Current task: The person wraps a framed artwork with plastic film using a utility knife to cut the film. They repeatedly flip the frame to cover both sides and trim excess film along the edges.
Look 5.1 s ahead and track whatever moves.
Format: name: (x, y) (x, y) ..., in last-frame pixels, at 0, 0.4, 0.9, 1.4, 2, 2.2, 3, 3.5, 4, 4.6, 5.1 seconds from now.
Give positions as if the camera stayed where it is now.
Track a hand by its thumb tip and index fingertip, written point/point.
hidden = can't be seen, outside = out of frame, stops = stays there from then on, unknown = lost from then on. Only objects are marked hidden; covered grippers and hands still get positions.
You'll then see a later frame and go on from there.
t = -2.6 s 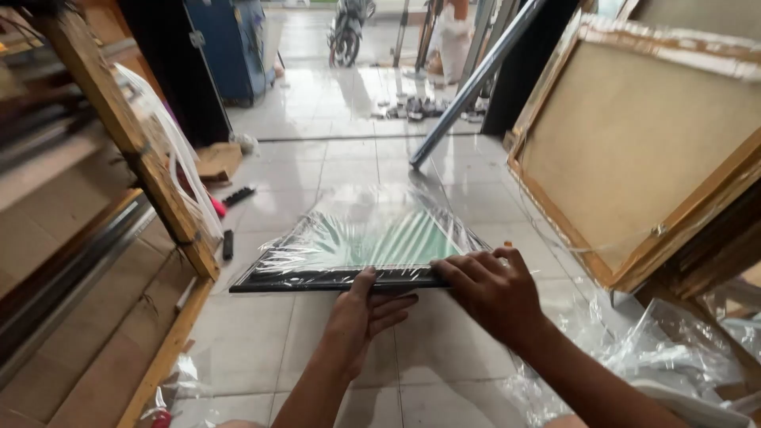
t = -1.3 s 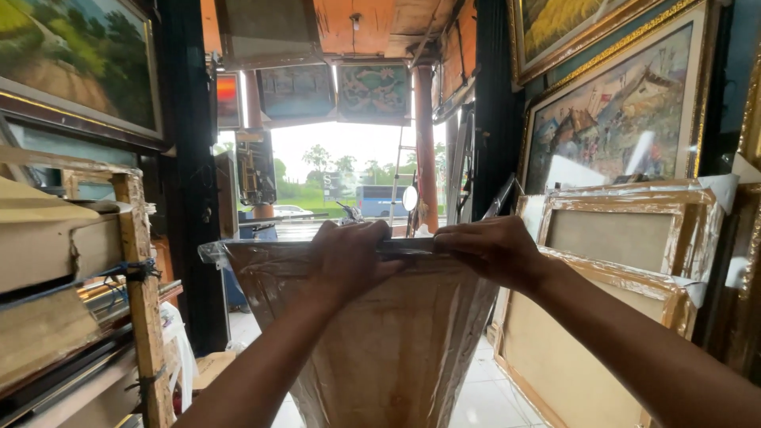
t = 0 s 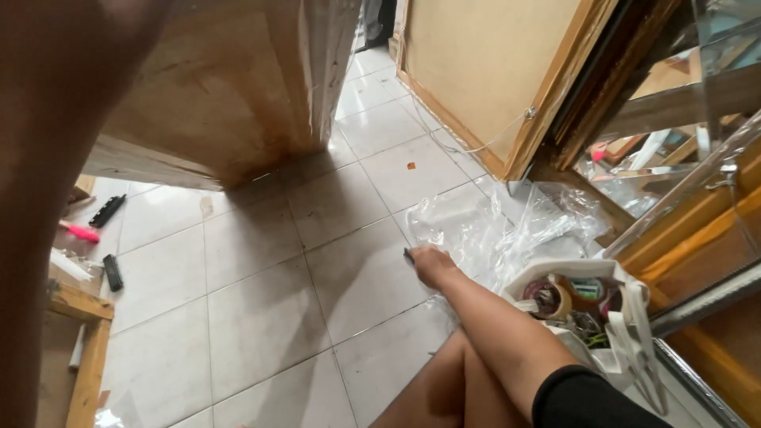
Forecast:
black-framed artwork in plastic film: (232, 89) (232, 78) (190, 87) (127, 143) (110, 140) (108, 136) (98, 134) (134, 114) (164, 120) (152, 136) (140, 134)
blue-tipped metal utility knife: (410, 256) (417, 246) (418, 232) outside outside outside outside outside (282, 66) outside outside
left hand: (280, 26)/(204, 44) (265, 26)/(194, 50) outside/(107, 5) outside outside outside outside outside outside outside outside
right hand: (420, 261)/(410, 256) (418, 257)/(423, 251) (407, 171)/(430, 197) (239, 28)/outside outside outside outside outside outside outside outside

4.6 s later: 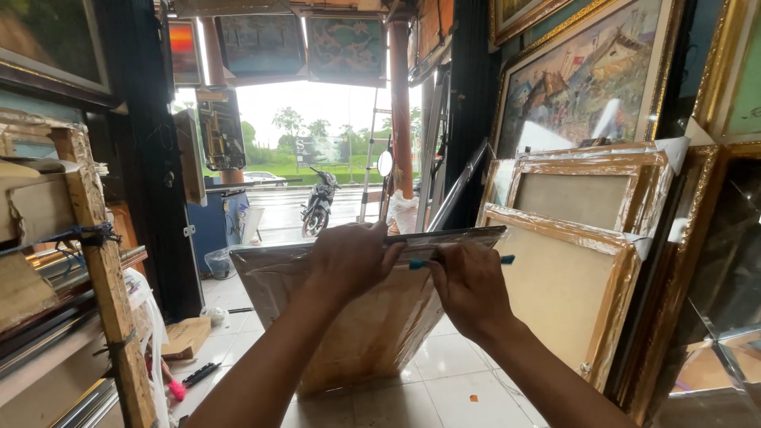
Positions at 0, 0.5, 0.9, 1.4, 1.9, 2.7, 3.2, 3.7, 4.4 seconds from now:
black-framed artwork in plastic film: (363, 321) (362, 319) (360, 317) (357, 329) (321, 404) (329, 415) (330, 418) stops
blue-tipped metal utility knife: (459, 262) (452, 256) (446, 256) (457, 338) outside outside stops
left hand: (401, 249)/(377, 243) (412, 263)/(378, 245) (399, 260)/(374, 248) (354, 321)/(350, 311) outside outside outside outside outside
right hand: (429, 262)/(439, 258) (424, 255)/(435, 245) (420, 254)/(437, 246) (451, 300)/(450, 333) outside outside outside outside outside

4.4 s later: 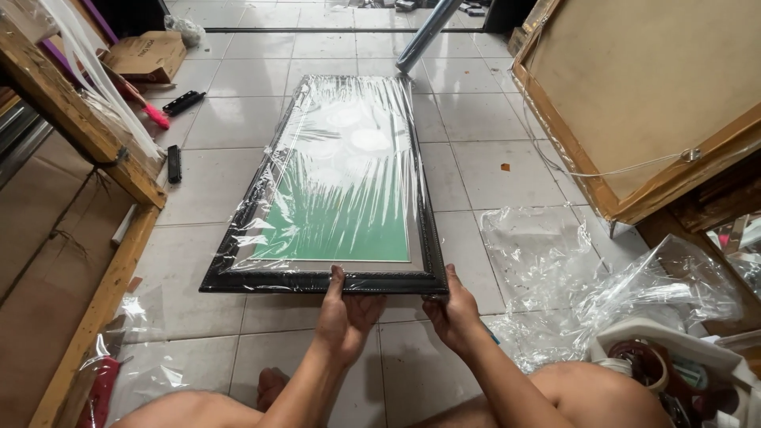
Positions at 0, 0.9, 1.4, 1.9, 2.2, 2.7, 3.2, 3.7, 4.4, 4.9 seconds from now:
black-framed artwork in plastic film: (342, 169) (336, 167) (335, 160) (332, 148) (328, 137) (300, 120) (304, 39) outside outside outside
blue-tipped metal utility knife: (490, 334) (490, 334) (490, 334) (490, 334) (490, 334) (451, 283) (604, 198) hidden hidden hidden
left hand: (335, 267)/(366, 270) (319, 255)/(352, 260) (314, 242)/(356, 245) (442, 240)/(410, 196) (443, 189)/(419, 167) (455, 163)/(411, 147) (581, 66)/(531, 9) outside outside outside
right hand: (450, 265)/(432, 274) (430, 291)/(442, 291) (443, 257)/(436, 248) (453, 215)/(454, 205) (473, 183)/(475, 174) (449, 282)/(456, 284) (632, 94)/(613, 145) outside outside outside

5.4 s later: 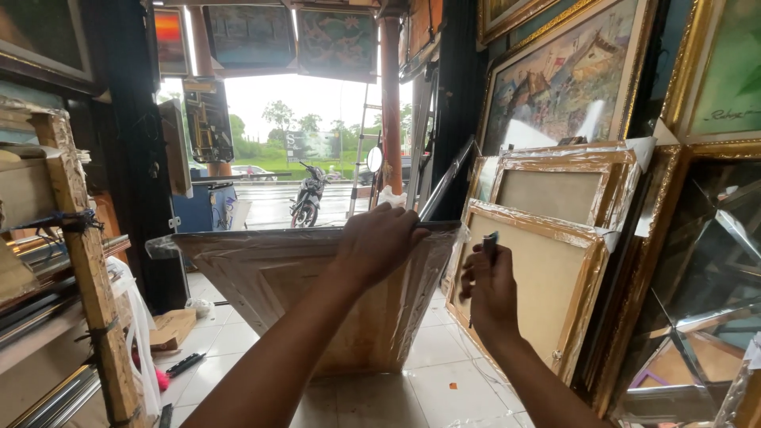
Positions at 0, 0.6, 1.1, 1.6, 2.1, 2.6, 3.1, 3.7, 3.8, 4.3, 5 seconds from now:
black-framed artwork in plastic film: (327, 297) (347, 295) (347, 295) (344, 292) (318, 328) (320, 413) (328, 411) (349, 406) (352, 409) (353, 411) (355, 399)
blue-tipped metal utility knife: (485, 271) (484, 297) (475, 248) (479, 251) (459, 315) outside hidden hidden hidden outside outside
left hand: (425, 228)/(412, 229) (432, 232)/(428, 227) (430, 235)/(426, 230) (439, 244)/(426, 230) (379, 325)/(382, 292) outside outside outside outside outside outside
right hand: (481, 253)/(475, 250) (498, 239)/(491, 267) (455, 250)/(465, 244) (448, 248)/(468, 230) (451, 327)/(450, 301) outside outside outside outside outside outside

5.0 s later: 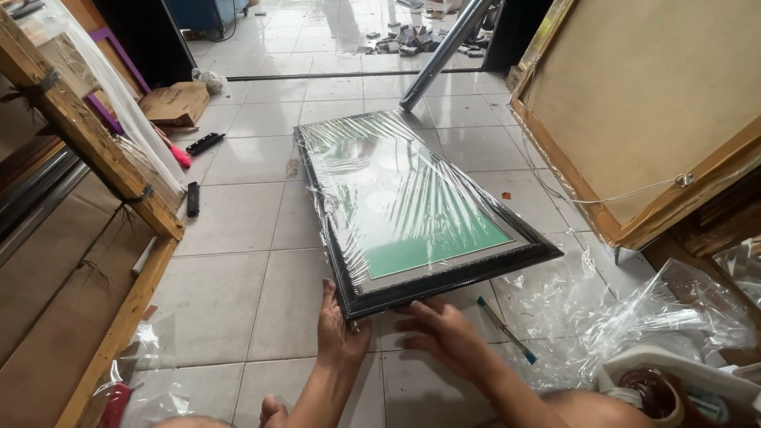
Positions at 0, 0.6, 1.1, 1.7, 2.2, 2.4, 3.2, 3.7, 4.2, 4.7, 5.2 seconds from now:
black-framed artwork in plastic film: (398, 200) (400, 198) (400, 197) (407, 193) (412, 109) (396, 68) outside outside outside outside (454, 23)
blue-tipped metal utility knife: (507, 329) (507, 329) (507, 329) hidden hidden hidden hidden hidden hidden hidden (494, 305)
left hand: (327, 278)/(349, 277) (335, 272)/(358, 265) (338, 272)/(356, 268) (342, 257)/(353, 258) (399, 200)/(353, 62) outside outside outside outside outside outside
right hand: (418, 302)/(404, 307) (408, 302)/(400, 304) (428, 296)/(419, 285) (449, 258)/(453, 246) (443, 112)/(442, 77) outside outside outside outside (524, 15)/(521, 1) (480, 311)/(489, 311)

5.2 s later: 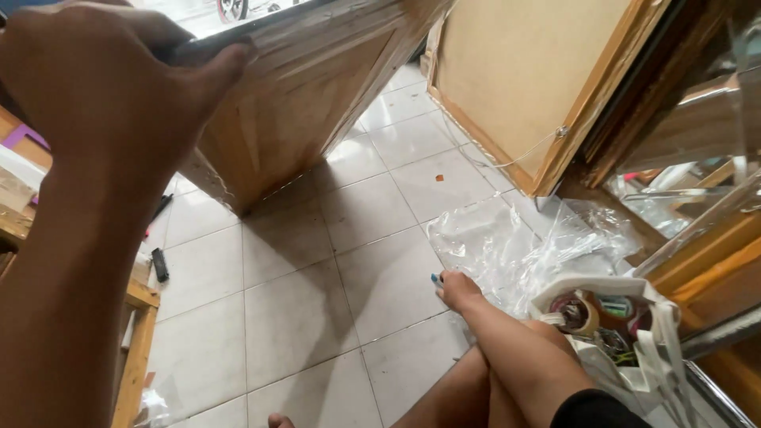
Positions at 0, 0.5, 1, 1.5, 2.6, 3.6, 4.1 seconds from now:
black-framed artwork in plastic film: (291, 95) (305, 95) (272, 141) (213, 158) (214, 157) (213, 149) (212, 148)
blue-tipped metal utility knife: (440, 283) (434, 276) (384, 145) (259, 54) (297, 54) (324, 142) (229, 49)
left hand: (248, 42)/(185, 58) (267, 50)/(208, 59) (248, 55)/(173, 97) (175, 55)/(136, 73) (160, 44)/(132, 83) (172, 43)/(104, 74) (184, 41)/(132, 72)
right hand: (437, 290)/(444, 287) (430, 233)/(427, 249) (345, 124)/(322, 109) (253, 75)/(228, 49) (285, 76)/(283, 71) (289, 35)/(294, 76) (238, 66)/(233, 49)

